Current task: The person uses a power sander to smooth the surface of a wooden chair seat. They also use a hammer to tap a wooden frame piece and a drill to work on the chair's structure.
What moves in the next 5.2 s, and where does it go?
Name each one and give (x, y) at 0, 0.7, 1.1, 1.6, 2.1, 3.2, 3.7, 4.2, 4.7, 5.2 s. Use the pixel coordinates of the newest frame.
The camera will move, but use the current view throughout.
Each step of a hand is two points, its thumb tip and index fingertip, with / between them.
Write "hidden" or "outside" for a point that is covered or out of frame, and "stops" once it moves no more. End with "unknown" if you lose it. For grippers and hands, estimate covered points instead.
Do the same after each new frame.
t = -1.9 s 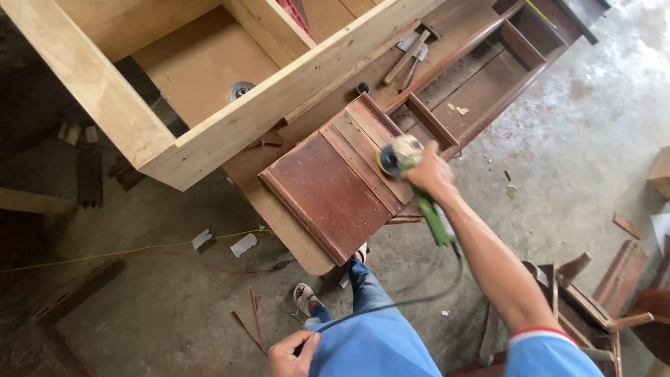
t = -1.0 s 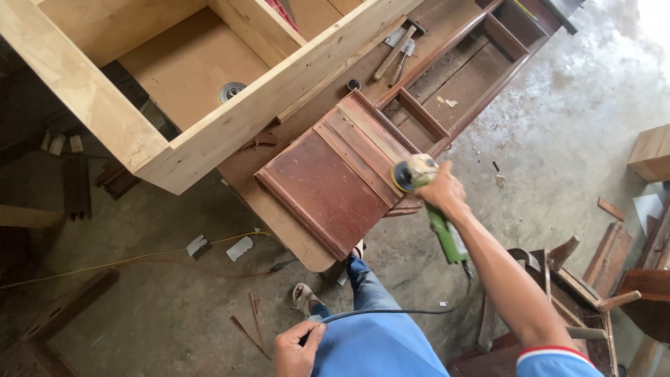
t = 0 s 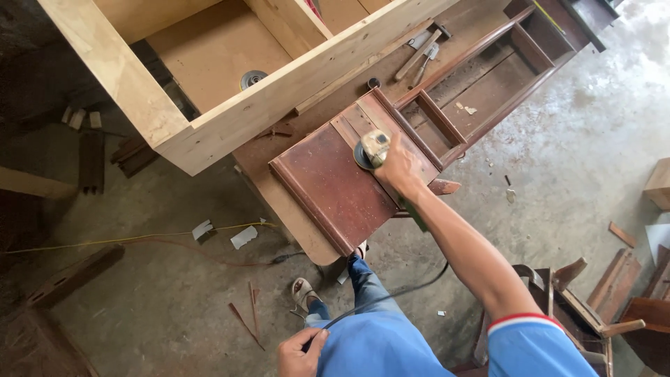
green corded power sander: (396, 180) (426, 224) (441, 233) (417, 188) (439, 214) (447, 224) (445, 222) (451, 230) (454, 228) (454, 222)
left hand: (325, 331)/(329, 338) (325, 334)/(327, 341) (327, 333)/(329, 341) (336, 335)/(338, 341) (353, 339)/(355, 344) (359, 335)/(360, 339) (352, 330)/(353, 335) (356, 328)/(358, 334) (357, 333)/(359, 340) (359, 333)/(360, 340)
right hand: (382, 170)/(392, 137) (410, 214)/(428, 190) (423, 219)/(452, 192) (412, 185)/(418, 161) (425, 210)/(444, 183) (429, 215)/(453, 189) (427, 216)/(450, 187) (430, 224)/(452, 197) (433, 220)/(457, 195) (434, 215)/(457, 191)

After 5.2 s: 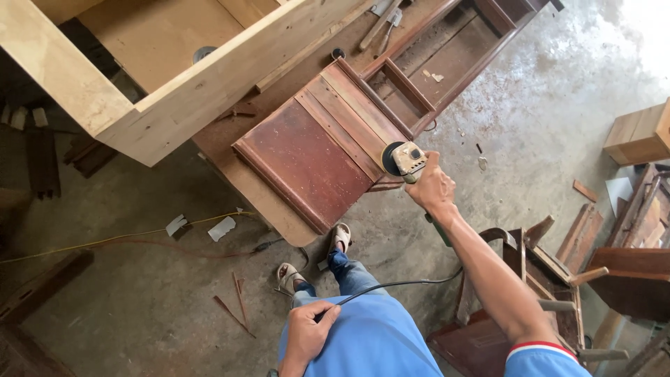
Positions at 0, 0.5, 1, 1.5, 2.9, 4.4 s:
green corded power sander: (425, 190) (395, 159) (391, 142) (394, 153) (431, 198) (466, 211)
left hand: (338, 307)/(340, 314) (331, 303)/(333, 307) (331, 292)/(333, 298) (334, 292)/(336, 296) (330, 291)/(333, 298) (330, 287)/(329, 268)
right hand: (405, 184)/(426, 158) (380, 157)/(396, 130) (378, 145)/(389, 117) (379, 153)/(393, 126) (413, 186)/(439, 165) (461, 191)/(488, 191)

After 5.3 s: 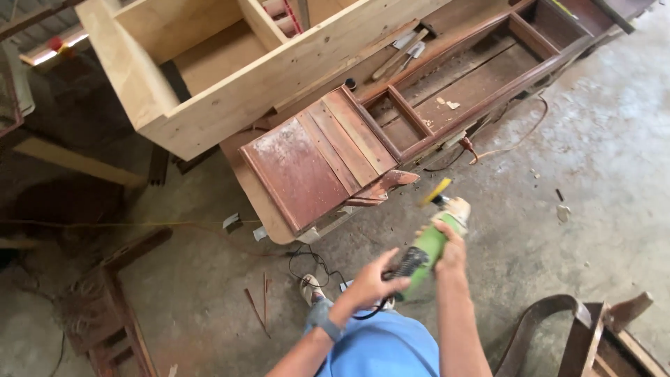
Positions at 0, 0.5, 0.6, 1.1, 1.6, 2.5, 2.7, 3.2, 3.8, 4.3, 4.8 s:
green corded power sander: (431, 243) (374, 244) (387, 240) (401, 225) (392, 222) (391, 197) (382, 200) (359, 209) (340, 216) (327, 232) (331, 228)
left hand: (409, 287)/(401, 251) (382, 287)/(372, 262) (390, 281)/(378, 251) (348, 251)/(349, 245) (301, 261)/(310, 244) (230, 252)/(239, 250) (224, 245)/(235, 244) (211, 239)/(220, 238) (202, 235)/(211, 234) (198, 232)/(206, 232) (193, 232)/(202, 231)
right hand: (433, 225)/(431, 225) (371, 223)/(368, 224) (387, 220)/(380, 221) (423, 213)/(419, 213) (402, 204)/(400, 204) (390, 176)/(394, 178) (381, 177)/(388, 179) (362, 185)/(367, 187) (343, 195)/(352, 199) (330, 207)/(345, 212) (338, 206)/(343, 208)

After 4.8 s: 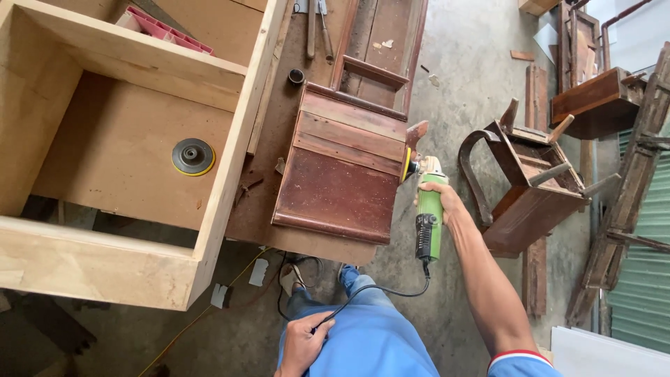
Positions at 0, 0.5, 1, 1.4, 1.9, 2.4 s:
green corded power sander: (429, 207) (442, 236) (443, 258) (453, 268) (415, 257) (247, 205)
left hand: (333, 321)/(335, 312) (343, 320)/(345, 294) (420, 311)/(424, 274) (428, 313)/(430, 281) (417, 303)/(406, 268) (283, 263)/(246, 228)
right hand: (420, 187)/(419, 185) (444, 215)/(435, 216) (453, 238)/(439, 234) (460, 251)/(448, 245) (421, 233)/(409, 232) (394, 219)/(414, 210)

